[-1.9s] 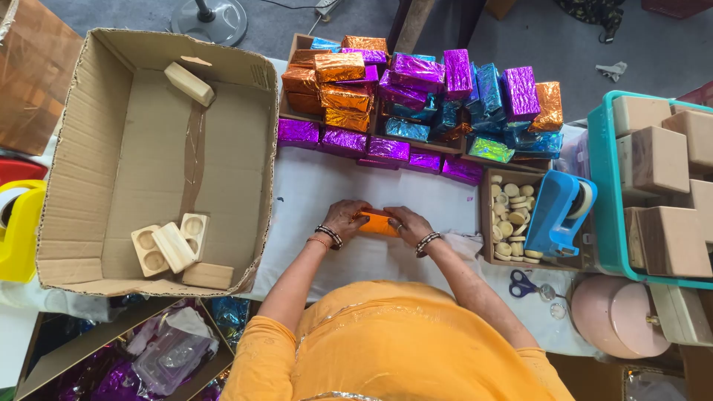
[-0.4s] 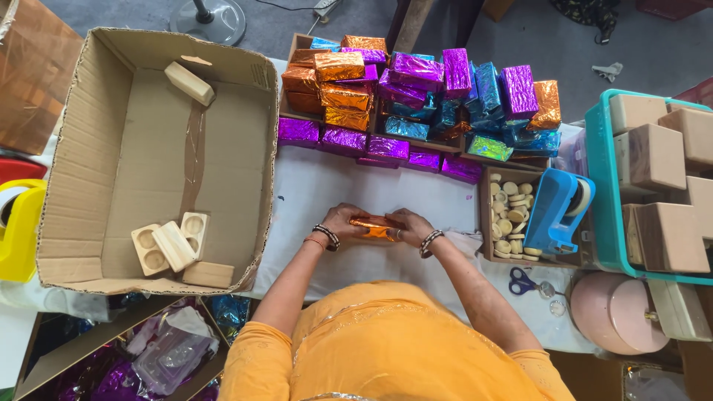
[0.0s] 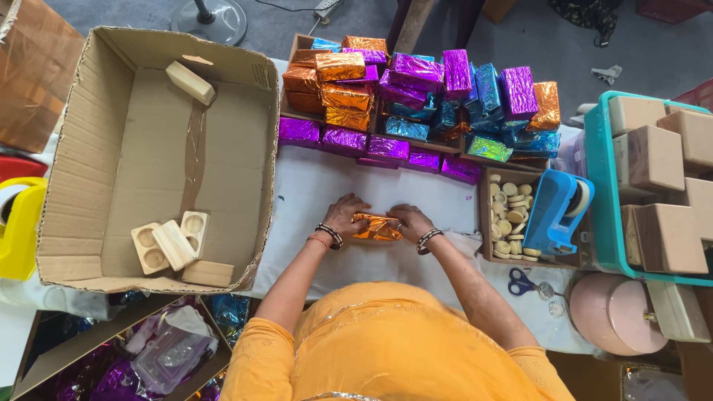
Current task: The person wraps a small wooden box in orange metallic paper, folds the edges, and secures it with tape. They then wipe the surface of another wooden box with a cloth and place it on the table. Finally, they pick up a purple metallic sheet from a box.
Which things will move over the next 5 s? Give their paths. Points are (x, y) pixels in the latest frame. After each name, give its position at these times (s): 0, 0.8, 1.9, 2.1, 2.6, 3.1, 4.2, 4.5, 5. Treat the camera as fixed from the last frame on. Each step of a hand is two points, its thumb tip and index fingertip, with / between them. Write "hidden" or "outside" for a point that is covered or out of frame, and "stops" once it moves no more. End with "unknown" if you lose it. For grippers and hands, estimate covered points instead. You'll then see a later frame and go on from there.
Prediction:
small wooden box in orange metallic paper: (378, 227) (376, 219) (379, 212) (380, 213) (380, 213) (381, 207) stops
left hand: (365, 225)/(368, 207) (363, 221)/(371, 213) (369, 205)/(370, 204) (366, 209)/(369, 205) (372, 221)/(370, 206) (380, 222)/(379, 206) (380, 225)/(387, 203) stops
right hand: (390, 224)/(388, 213) (389, 220)/(387, 211) (393, 219)/(391, 205) (394, 220)/(392, 207) (393, 222)/(395, 208) (397, 200)/(398, 190) (396, 210)/(394, 197) (393, 189)/(394, 176) (392, 194)/(394, 189)

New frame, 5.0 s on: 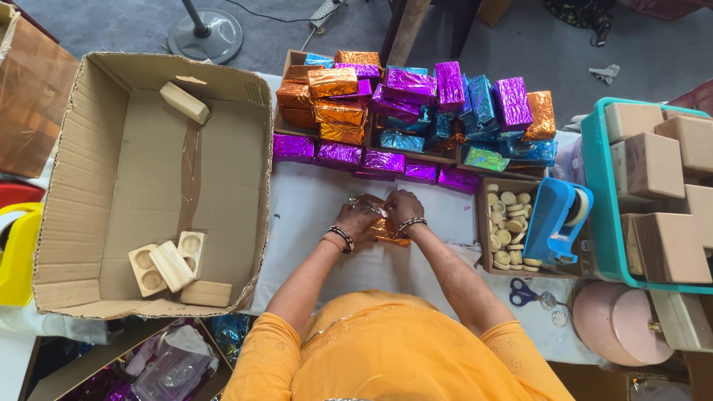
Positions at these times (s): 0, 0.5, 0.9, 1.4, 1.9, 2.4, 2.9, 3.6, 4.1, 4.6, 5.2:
piece of clear tape: hidden hidden hidden hidden hidden hidden hidden hidden hidden (564, 258) (483, 243)
left hand: (374, 240)/(382, 215) (374, 243)/(375, 193) (374, 241)/(371, 205) (374, 239)/(373, 221) stops
right hand: (388, 207)/(390, 202) (388, 221)/(382, 219) (382, 232)/(381, 224) (386, 231)/(382, 227) (391, 247)/(388, 237) (384, 243)/(380, 222) (394, 235)/(386, 220) (534, 268)/(533, 262) (566, 239)/(564, 244) (573, 256)/(570, 258) (564, 281)/(565, 279)

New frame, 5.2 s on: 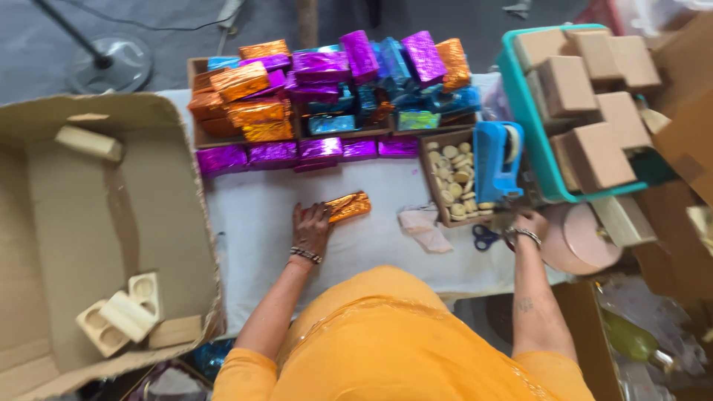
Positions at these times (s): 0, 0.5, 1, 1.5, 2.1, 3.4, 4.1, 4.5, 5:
small wooden box in orange metallic paper: (339, 208) (341, 208) (337, 208) (339, 208) (340, 209) (347, 221) (349, 226) (349, 229) (352, 219)
piece of clear tape: (437, 198) (376, 204) hidden hidden hidden hidden hidden hidden hidden
left hand: (332, 225)/(327, 207) (335, 223)/(331, 206) (331, 219)/(331, 202) (332, 221)/(331, 205) (331, 222)/(331, 205) (335, 211)/(329, 199) (335, 218)/(332, 211) (336, 227)/(336, 222) (323, 216)/(319, 209)
right hand: (520, 212)/(520, 210) (378, 201)/(377, 204) (339, 210)/(350, 210) (345, 216)/(361, 226) (377, 225)/(384, 236) (358, 214)/(357, 200) (356, 225)/(355, 205) (355, 228)/(353, 208) (360, 222)/(358, 200)

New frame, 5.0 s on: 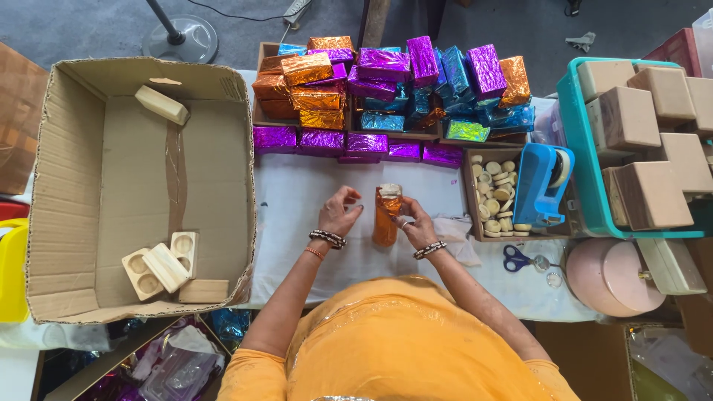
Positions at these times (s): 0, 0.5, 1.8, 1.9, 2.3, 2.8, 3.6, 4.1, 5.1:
left hand: (361, 206)/(357, 198) (378, 213)/(380, 203) (385, 209)/(380, 193) (384, 212)/(374, 181) (385, 209)/(386, 204) (384, 210)/(386, 206) (391, 218)/(388, 207) (387, 217)/(388, 206) (381, 212)/(388, 205)
right hand: (394, 219)/(396, 197) (394, 218)/(395, 197) (396, 209)/(396, 201) (395, 211)/(397, 194) (397, 211)/(394, 204) (394, 215)/(392, 206) (400, 215)/(395, 208) (404, 218)/(396, 207) (527, 215)/(529, 211)

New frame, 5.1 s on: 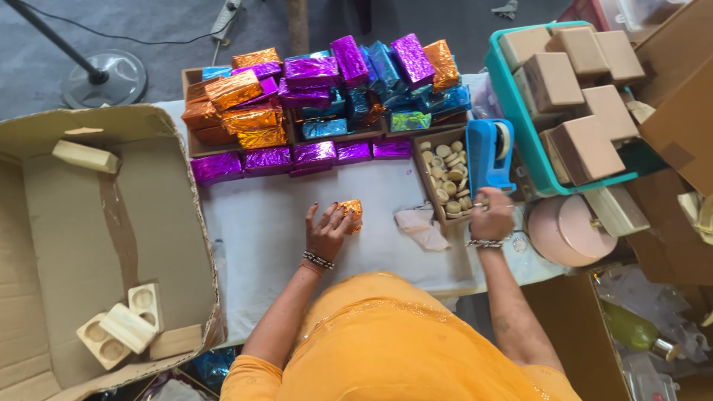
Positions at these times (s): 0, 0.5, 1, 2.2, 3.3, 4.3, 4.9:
piece of clear tape: hidden hidden (510, 175) (375, 208) hidden hidden hidden
left hand: (344, 220)/(349, 213) (344, 222)/(350, 215) (340, 222)/(348, 214) (345, 222)/(350, 216) (350, 219)/(349, 210) (318, 218)/(303, 210) (334, 213)/(325, 203)
right hand: (481, 194)/(483, 190) (509, 178)/(514, 181) (514, 181)/(514, 183) (377, 206)/(379, 210) (358, 213)/(368, 216) (359, 230)/(358, 235) (358, 224)/(358, 203)

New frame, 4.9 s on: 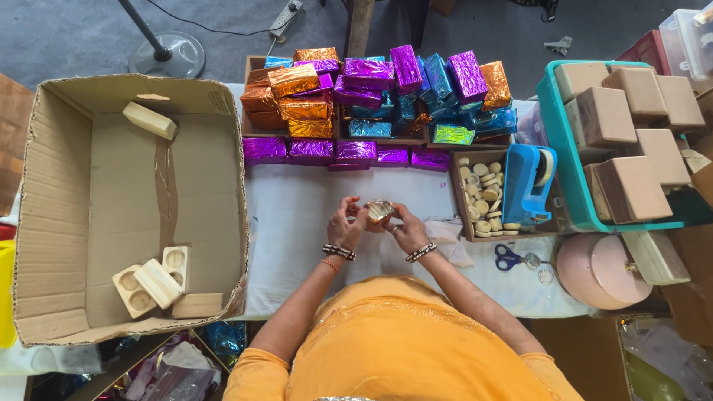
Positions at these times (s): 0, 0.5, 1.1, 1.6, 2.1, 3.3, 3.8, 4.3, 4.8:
small wooden box in orange metallic paper: (379, 215) (379, 221) (374, 222) (374, 216) (370, 216) (370, 218) (369, 215) (372, 219) (368, 224)
left hand: (365, 209)/(358, 198) (364, 210)/(366, 191) (357, 206)/(358, 196) (362, 224)/(365, 214) (364, 219)/(363, 215) (367, 222)/(370, 214) (366, 222)/(369, 214) (367, 221)/(367, 214) (366, 227)/(364, 215)
right hand: (385, 224)/(389, 203) (386, 233)/(386, 211) (381, 232)/(384, 211) (382, 230)/(387, 206) (376, 221)/(376, 214) (380, 232)/(374, 213) (374, 220)/(373, 213) (379, 220)/(375, 210) (379, 222)/(376, 216)

